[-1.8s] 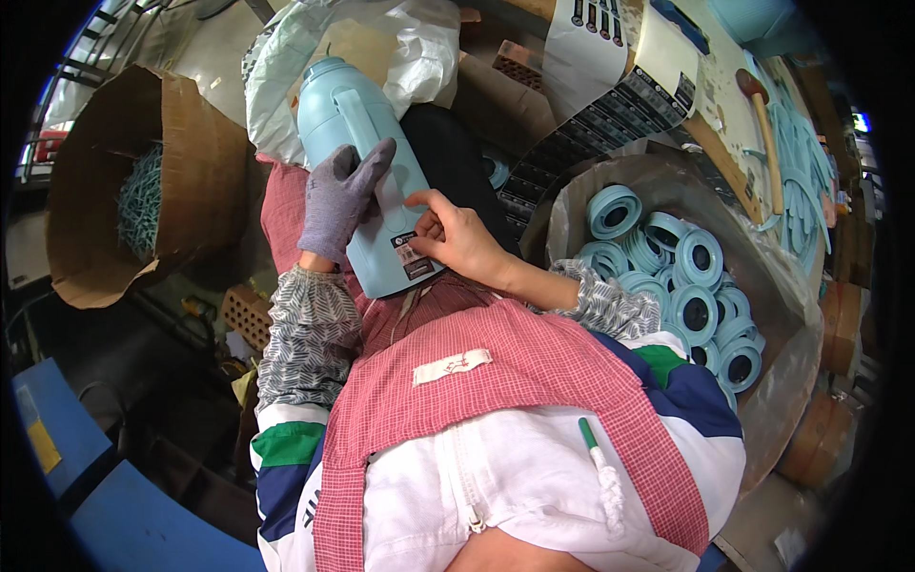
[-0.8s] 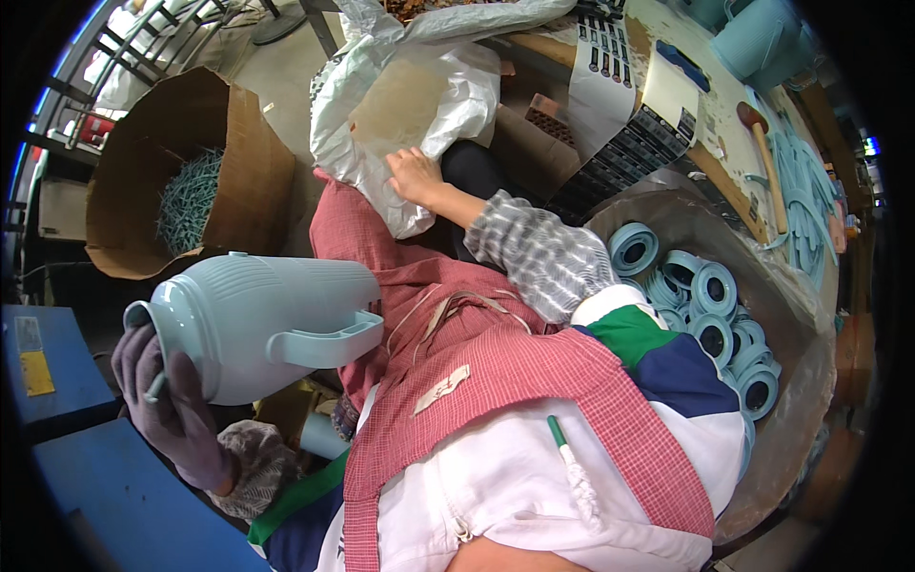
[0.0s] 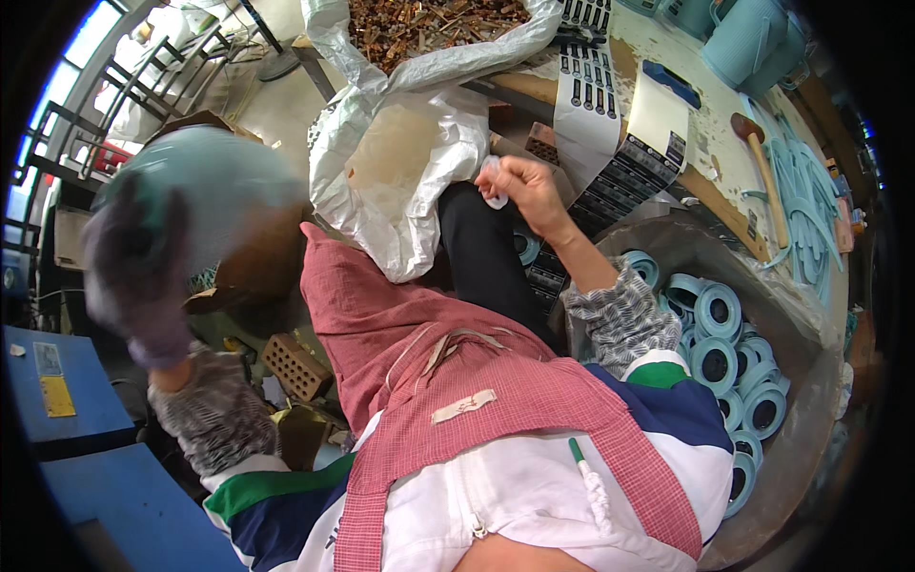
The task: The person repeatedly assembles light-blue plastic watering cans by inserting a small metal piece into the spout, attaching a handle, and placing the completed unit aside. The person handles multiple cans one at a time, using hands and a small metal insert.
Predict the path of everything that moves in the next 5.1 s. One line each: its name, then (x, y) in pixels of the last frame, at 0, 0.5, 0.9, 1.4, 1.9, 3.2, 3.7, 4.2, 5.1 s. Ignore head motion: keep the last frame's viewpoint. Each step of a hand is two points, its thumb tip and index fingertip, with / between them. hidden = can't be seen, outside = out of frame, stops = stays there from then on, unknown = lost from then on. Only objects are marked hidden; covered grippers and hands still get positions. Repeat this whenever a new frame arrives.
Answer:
light-blue plastic jug body: (212, 193) (444, 188) (440, 221) (449, 257) (368, 224) (382, 280) (349, 335) (333, 399) (442, 322)
translucent white gasket ring: (492, 183) (459, 132) hidden hidden hidden hidden hidden hidden hidden
narrow black sticker: hidden hidden hidden hidden (576, 82) (361, 250) hidden hidden hidden
left hand: (186, 205)/(145, 179) (485, 203)/(433, 95) (469, 234)/(454, 141) (432, 247)/(469, 210) (226, 141)/(227, 124) (349, 251)/(321, 203) (316, 261)/(306, 248) (291, 364)/(299, 359) (386, 274)/(380, 255)
right hand: (487, 173)/(481, 189) (468, 162)/(453, 152) (465, 202)/(456, 198) (481, 261)/(467, 254) (568, 79)/(571, 69) (372, 241)/(378, 224) (347, 212)/(340, 204) (396, 24)/(404, 21) (403, 258)/(394, 245)

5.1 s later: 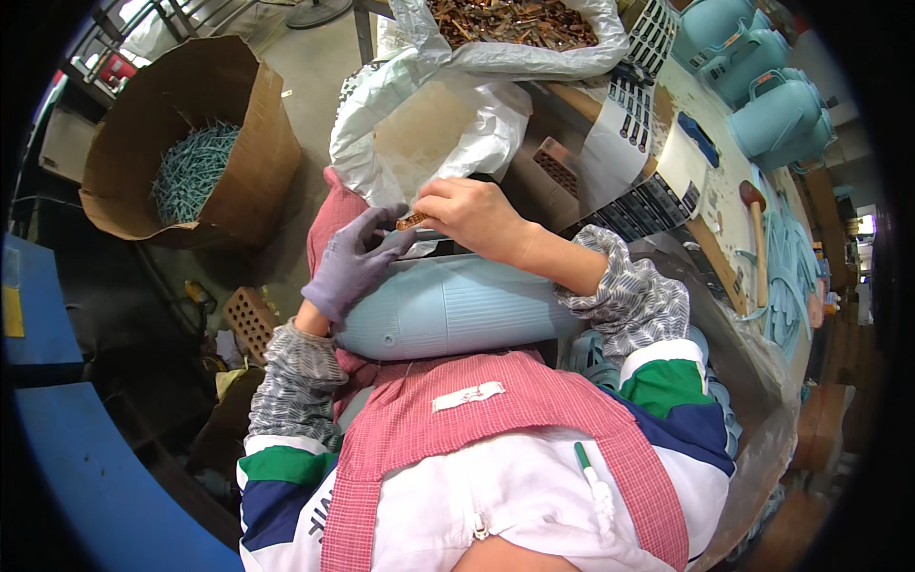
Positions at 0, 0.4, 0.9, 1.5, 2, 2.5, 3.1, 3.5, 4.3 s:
light-blue plastic jug body: (450, 305) (443, 309) (461, 298) (448, 307) (448, 315) (468, 296) (431, 282) (416, 293) (439, 317)
black rectangular label: hidden hidden hidden hidden hidden hidden (536, 298) (533, 317) hidden
small copper-colored insert: (412, 220) (417, 239) (432, 238) (415, 236) (428, 234) (440, 232) hidden hidden hidden
small copper-colored insert: hidden hidden hidden hidden hidden hidden (409, 203) (403, 325) hidden
left hand: (406, 242)/(402, 222) (412, 252)/(413, 236) (416, 236)/(410, 245) (410, 252)/(414, 241) (415, 238)/(413, 244) (423, 233)/(419, 241) (396, 324)/(403, 281) (404, 360)/(374, 311) (401, 253)/(401, 250)
right hand: (426, 230)/(422, 215) (437, 249)/(436, 235) (447, 160)/(450, 148) (438, 238)/(442, 232) (436, 242)/(441, 234) (530, 35)/(520, 31) (434, 209)/(431, 196) (424, 337)/(422, 324) (434, 250)/(437, 243)

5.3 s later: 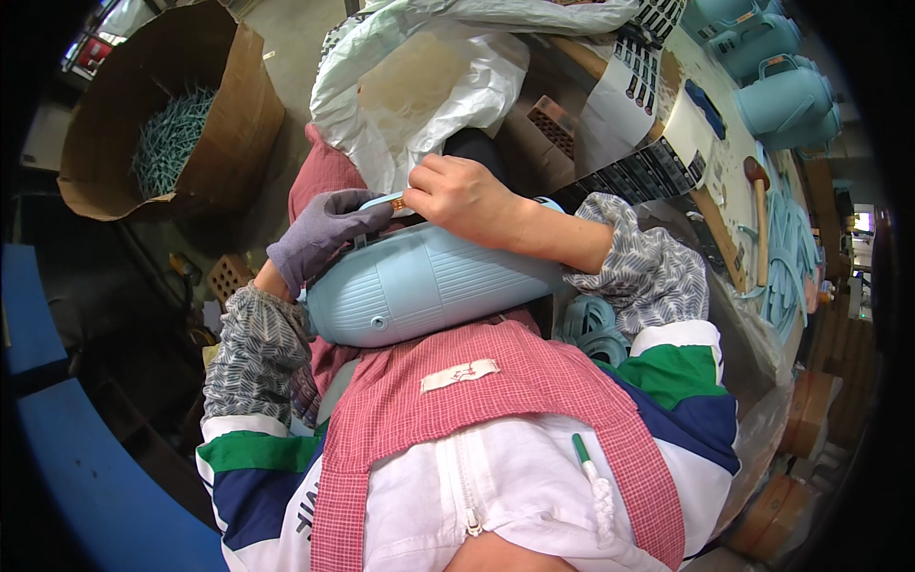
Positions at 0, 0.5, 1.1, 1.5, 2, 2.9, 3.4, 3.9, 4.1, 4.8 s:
light-blue plastic jug body: (429, 282) (452, 282) (589, 162) (581, 166) (584, 165) (425, 166) (421, 159) (498, 121) (502, 154) (472, 187)
small copper-colored insert: hidden (420, 208) (620, 90) (615, 101) (616, 96) hidden hidden hidden hidden hidden
wooden-handled mallet: (761, 212) (761, 212) (761, 212) (756, 111) (696, 121) (738, 212) stops
light-blue round base cap: hidden hidden hidden hidden hidden (609, 212) (605, 142) (632, 99) (615, 101) hidden
left hand: (388, 212)/(389, 208) (363, 230)/(369, 210) (512, 46)/(512, 51) (507, 46)/(503, 44) (517, 28)/(515, 35) (286, 158)/(313, 157) (260, 162)/(293, 155) (325, 200)/(305, 127) (352, 216)/(337, 153) (368, 166)/(404, 110)
right hand: (423, 205)/(424, 199) (449, 209)/(451, 197) (712, 133)/(714, 131) (741, 119)/(747, 121) (682, 135)/(692, 144) (610, 225)/(626, 206) (582, 192)/(606, 149) (601, 121)/(611, 93) (600, 136)/(614, 99) (749, 273)/(750, 282)

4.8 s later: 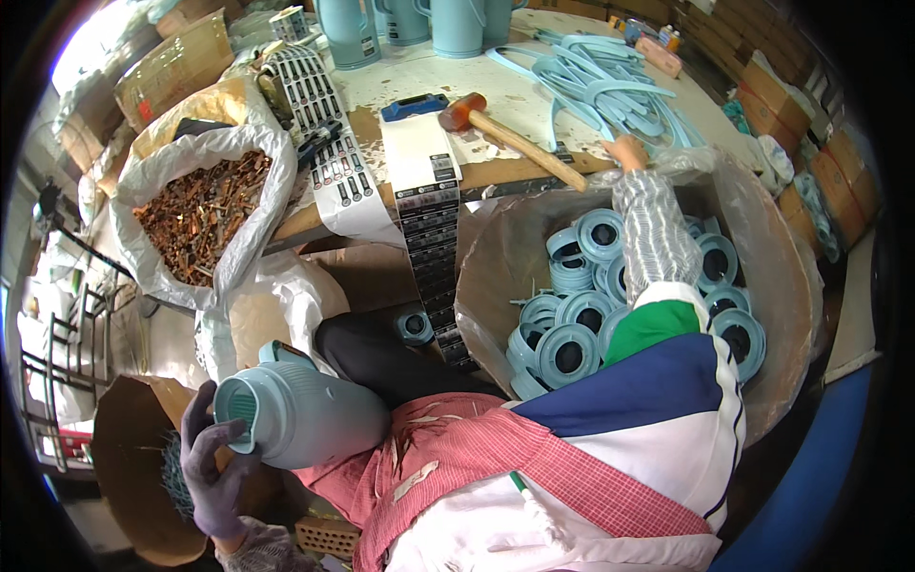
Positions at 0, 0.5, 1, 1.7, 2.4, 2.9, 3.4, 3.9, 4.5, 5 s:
light-blue plastic jug body: (300, 415) (296, 446) (347, 454) (347, 454) (353, 470) (312, 460) (411, 42) (426, 47) stops
black rectangular label: hidden hidden hidden hidden hidden hidden hidden (464, 132) (488, 85) (435, 133)
small copper-colored insert: (292, 356) hidden hidden (298, 413) hidden hidden hidden hidden hidden hidden
light-blue U-shaped handle: hidden (603, 50) (468, 71) (248, 322) (247, 384) (196, 470) hidden hidden hidden hidden
left hand: (248, 460)/(231, 427) (298, 497)/(280, 486) (256, 367)/(231, 324) (268, 431)/(274, 425) (296, 466)/(302, 454) (270, 479)/(263, 461) (227, 441)/(210, 413) (274, 524)/(269, 517) outside outside
right hand: (598, 134)/(609, 136) (625, 68)/(627, 69) (471, 96)/(472, 106) (313, 370)/(307, 373) (326, 396)/(314, 397) (283, 383)/(261, 374) (453, 19)/(473, 5) (454, 130)/(464, 111) (486, 105)/(485, 101) (448, 135)/(446, 130)

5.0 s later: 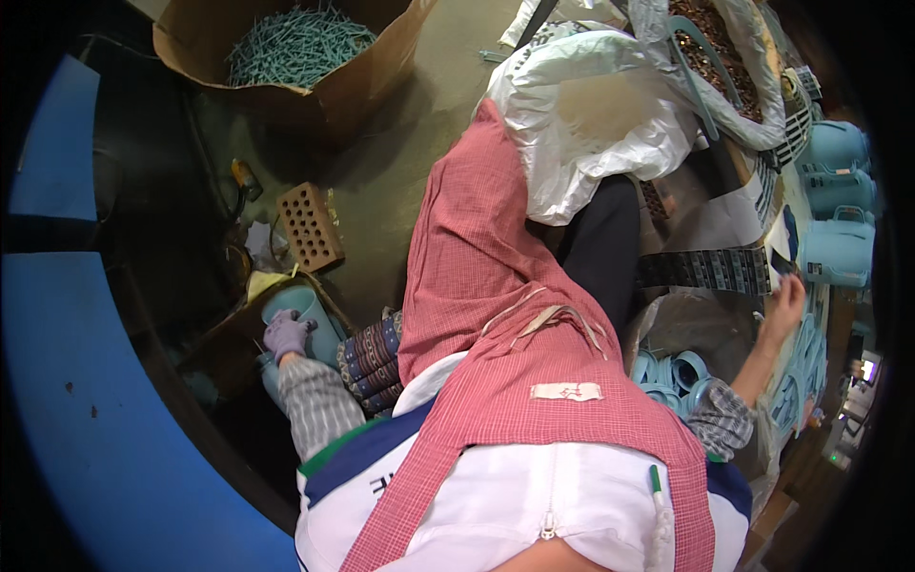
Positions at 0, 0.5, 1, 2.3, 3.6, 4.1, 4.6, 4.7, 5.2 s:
light-blue plastic jug body: (297, 326) (588, 208) (636, 209) (569, 210) (718, 173) (700, 182) (687, 210) (689, 219) (595, 190)
black rectangular label: (783, 265) (621, 228) (635, 288) hidden hidden hidden hidden hidden hidden
translucent white gasket ring: hidden hidden hidden hidden (745, 169) (708, 169) hidden hidden hidden
left hand: (308, 326)/(291, 316) (521, 358)/(524, 345) (605, 241)/(629, 234) outside (697, 192)/(753, 163) (702, 215)/(746, 144) (673, 217)/(720, 189) (670, 211)/(716, 193) (604, 8)/(596, 4)
right hand: (784, 277)/(785, 273) (640, 213)/(642, 200) (641, 286)/(644, 247) (558, 297)/(580, 263) (746, 171)/(737, 180) (705, 192)/(710, 178) (680, 218)/(676, 209) (702, 228)/(693, 219) (746, 185)/(749, 180)

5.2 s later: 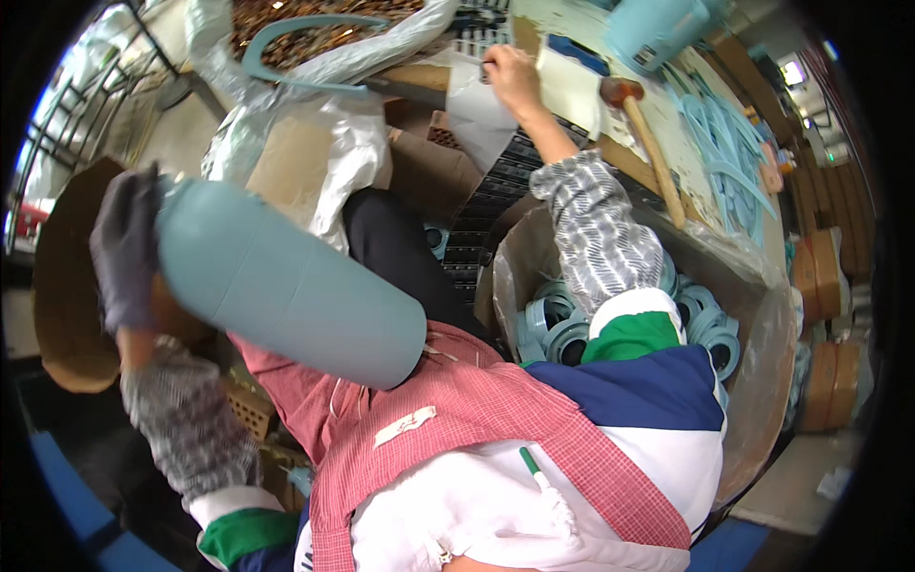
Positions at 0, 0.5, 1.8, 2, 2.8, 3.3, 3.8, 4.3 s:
light-blue plastic jug body: (290, 282) (307, 292) (281, 281) (274, 303) (267, 353) (299, 304) (315, 318) (280, 274)
narrow black sticker: (485, 71) (295, 272) hidden hidden hidden hidden hidden hidden
light-blue round base cap: hidden hidden hidden hidden (441, 368) (334, 221) (365, 277) (347, 209)
left hand: (153, 182)/(158, 171) (242, 257)/(222, 219) (162, 219)/(177, 204) (156, 234)/(170, 226) (213, 438)/(220, 418) (231, 398)/(233, 379) (218, 368)/(233, 352) (178, 366)/(191, 345)
right hand: (493, 65)/(493, 59) (307, 256)/(312, 252) (589, 309)/(595, 293) (601, 311)/(601, 299) (464, 394)/(436, 357) (347, 266)/(336, 224) (383, 336)/(360, 294) (357, 278)/(351, 230)

